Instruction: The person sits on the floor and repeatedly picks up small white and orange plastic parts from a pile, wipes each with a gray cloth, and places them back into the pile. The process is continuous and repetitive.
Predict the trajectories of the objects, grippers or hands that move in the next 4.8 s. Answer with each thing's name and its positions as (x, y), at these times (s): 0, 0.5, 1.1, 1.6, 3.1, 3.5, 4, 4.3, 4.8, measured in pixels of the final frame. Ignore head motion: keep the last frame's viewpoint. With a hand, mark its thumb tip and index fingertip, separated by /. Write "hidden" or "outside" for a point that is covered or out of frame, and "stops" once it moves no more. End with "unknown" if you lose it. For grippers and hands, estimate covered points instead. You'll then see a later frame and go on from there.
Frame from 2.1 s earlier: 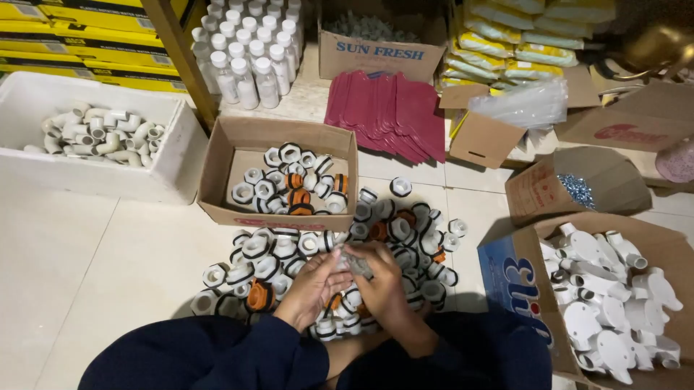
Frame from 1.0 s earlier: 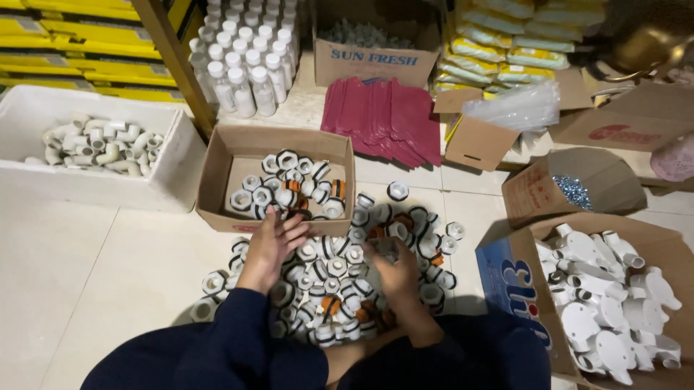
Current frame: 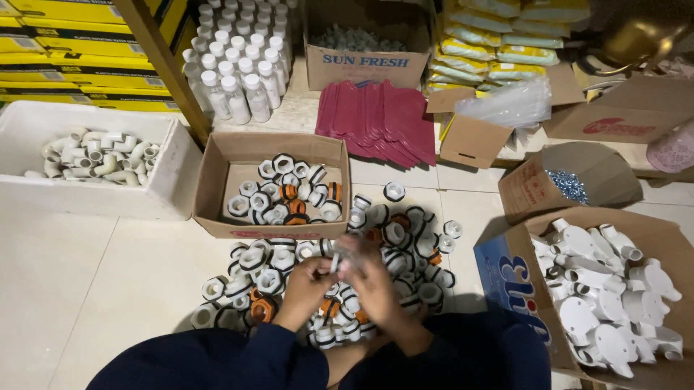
gray cloth: (356, 258) (368, 285) (362, 265) (337, 278) (357, 264) (332, 264) (358, 264) (353, 267) (346, 285)
large white fitting with black ring: (339, 263) (358, 262) (341, 251) (325, 269) hidden hidden hidden hidden hidden
large white fitting with black ring: hidden hidden hidden hidden hidden (325, 277) (322, 256) (336, 268) (312, 270)
left hand: (343, 275)/(339, 269) (355, 274)/(353, 268) (331, 262)/(346, 249) (314, 252)/(345, 267) (273, 279)/(268, 278) (321, 268)/(332, 265) (305, 250)/(322, 250) (318, 259)/(325, 272) (300, 253)/(323, 279)
right hand: (344, 267)/(337, 246) (374, 234)/(361, 241) (374, 250)/(363, 232) (334, 282)/(325, 255) (370, 241)/(368, 239) (333, 279)/(319, 254) (367, 259)/(359, 253) (334, 277)/(342, 248) (348, 289)/(336, 273)

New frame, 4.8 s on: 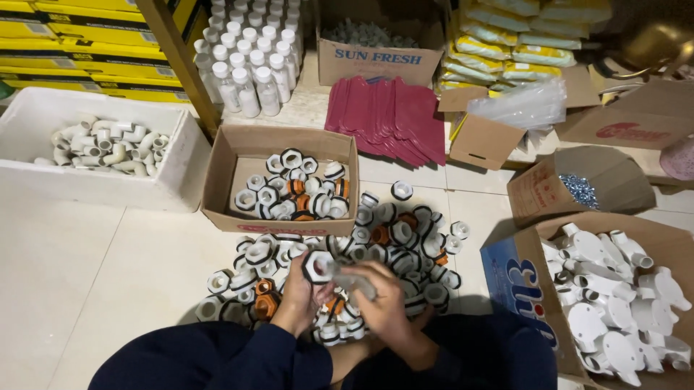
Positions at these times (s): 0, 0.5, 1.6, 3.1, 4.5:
gray cloth: (354, 283) (320, 284) (370, 262) (363, 264) (390, 253)
white plastic fitting with black ring: hidden hidden (341, 293) (336, 262) hidden
left hand: (307, 250)/(330, 276) (316, 253)/(331, 280) (339, 277)/(351, 284) (324, 252)/(342, 254) (362, 300)/(367, 279)
right hand: (355, 287)/(343, 271) (333, 307)/(317, 286) (373, 252)/(370, 260) (347, 271)/(350, 248) (392, 235)/(395, 229)

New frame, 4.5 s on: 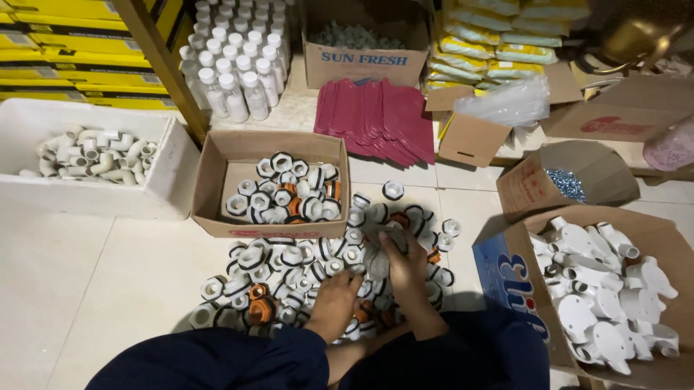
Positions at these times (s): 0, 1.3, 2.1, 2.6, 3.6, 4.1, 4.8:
gray cloth: (381, 251) (353, 265) (347, 275) (346, 263) (386, 248) (385, 248) (369, 252)
white plastic fitting with black ring: hidden (328, 250) (313, 261) (305, 245) hidden hidden hidden
left hand: (356, 300)/(360, 279) (317, 249)/(326, 241) (301, 253)/(319, 271) (293, 236)/(312, 246) (357, 304)/(344, 288) (348, 307)/(356, 296) (321, 256)/(324, 252)
right hand: (383, 234)/(386, 228) (360, 259)/(351, 257) (349, 272)/(343, 261) (358, 267)/(344, 258) (386, 231)/(386, 225) (385, 232)/(386, 227) (371, 245)/(367, 234)

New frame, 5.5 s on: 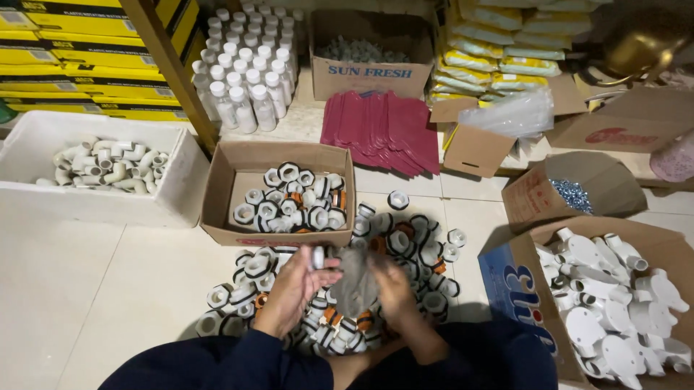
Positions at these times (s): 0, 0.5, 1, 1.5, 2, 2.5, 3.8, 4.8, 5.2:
gray cloth: (354, 281) (357, 275) (360, 270) (379, 265) (394, 256) (366, 257) (357, 270) (354, 285) (340, 290)
white plastic fitting with black ring: (319, 258) (338, 268) (337, 270) (295, 217) hidden hidden hidden hidden hidden
large white fitting with black ring: hidden hidden hidden hidden hidden (331, 269) (319, 257) (336, 277) (324, 276)
left hand: (303, 245)/(317, 244) (340, 279)/(337, 254) (326, 264)/(335, 254) (274, 225)/(281, 218) (387, 303)/(375, 279) (322, 267)/(320, 273) (304, 253)/(320, 257) (316, 265)/(336, 278) (306, 262)/(325, 271)
right hand: (372, 262)/(362, 271) (343, 283)/(345, 252) (353, 278)/(350, 254) (385, 236)/(401, 233) (395, 242)/(393, 235) (370, 259)/(379, 245) (366, 273)/(350, 264) (334, 291)/(344, 272) (329, 297)/(333, 278)

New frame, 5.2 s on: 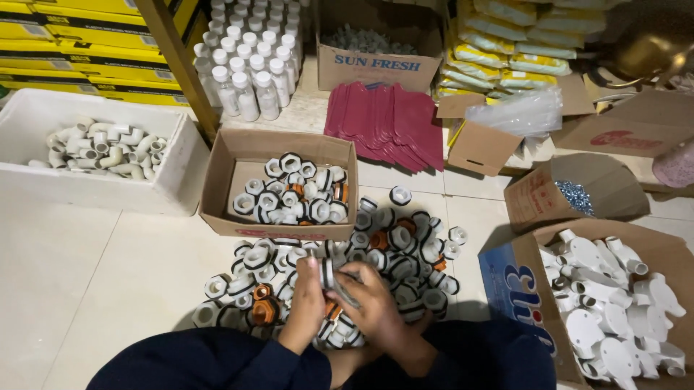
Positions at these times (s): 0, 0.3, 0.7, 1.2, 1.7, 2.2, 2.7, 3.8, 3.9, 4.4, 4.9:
gray cloth: (343, 287) (364, 270) (328, 255) (389, 260) (388, 263) (340, 262) (359, 286) (379, 258) (391, 257) (384, 262) (336, 273)
large white fitting with black ring: (326, 273) (322, 274) (311, 261) hidden hidden hidden hidden hidden hidden hidden hidden
orange fitting with black ring: (332, 311) (332, 311) (332, 311) (332, 311) (332, 290) (332, 269) (355, 266) (295, 205) (238, 215) stops
left hand: (309, 258)/(326, 267) (317, 254)/(326, 287) (302, 249)/(316, 270) (333, 277)/(329, 278) (325, 299)/(332, 289) (341, 277)/(346, 273) (357, 278)/(357, 249) (283, 207)/(300, 216) (324, 221)/(324, 228) (323, 318)/(329, 303) (333, 273)/(343, 277)
right hand: (331, 294)/(335, 275) (358, 273)/(352, 255) (351, 296)/(324, 272) (389, 234)/(400, 228) (392, 247)/(389, 235) (354, 281)/(342, 252) (362, 267)/(355, 258) (384, 246)/(386, 240) (389, 232)/(403, 226) (382, 248)/(379, 236) (341, 279)/(326, 266)

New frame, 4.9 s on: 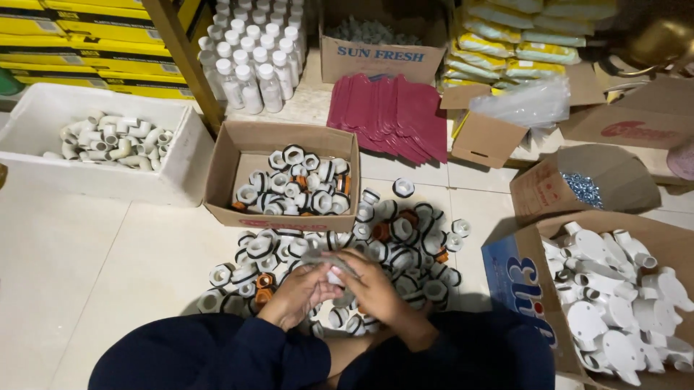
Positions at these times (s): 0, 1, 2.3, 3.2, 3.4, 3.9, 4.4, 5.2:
gray cloth: (331, 262) (359, 248) (418, 242) (349, 264) (363, 269) (372, 268) (371, 270) (402, 240)
white plastic fitting with black ring: (335, 276) (345, 257) hidden hidden hidden hidden hidden hidden
white plastic fitting with black ring: hidden hidden hidden (336, 270) (345, 265) (347, 264) (351, 263) hidden
left hand: (329, 263)/(340, 267) (341, 258)/(344, 240) (356, 289)/(348, 288) (333, 255)/(340, 260) (352, 267)/(354, 262) (353, 284)/(355, 254) (359, 273)/(353, 249) (351, 286)/(358, 284)
right hand: (336, 268)/(322, 255) (343, 268)/(353, 254) (420, 218)/(419, 212) (343, 278)/(341, 252) (342, 279)/(350, 263) (373, 251)/(373, 253) (361, 254)/(357, 245) (402, 223)/(406, 215)

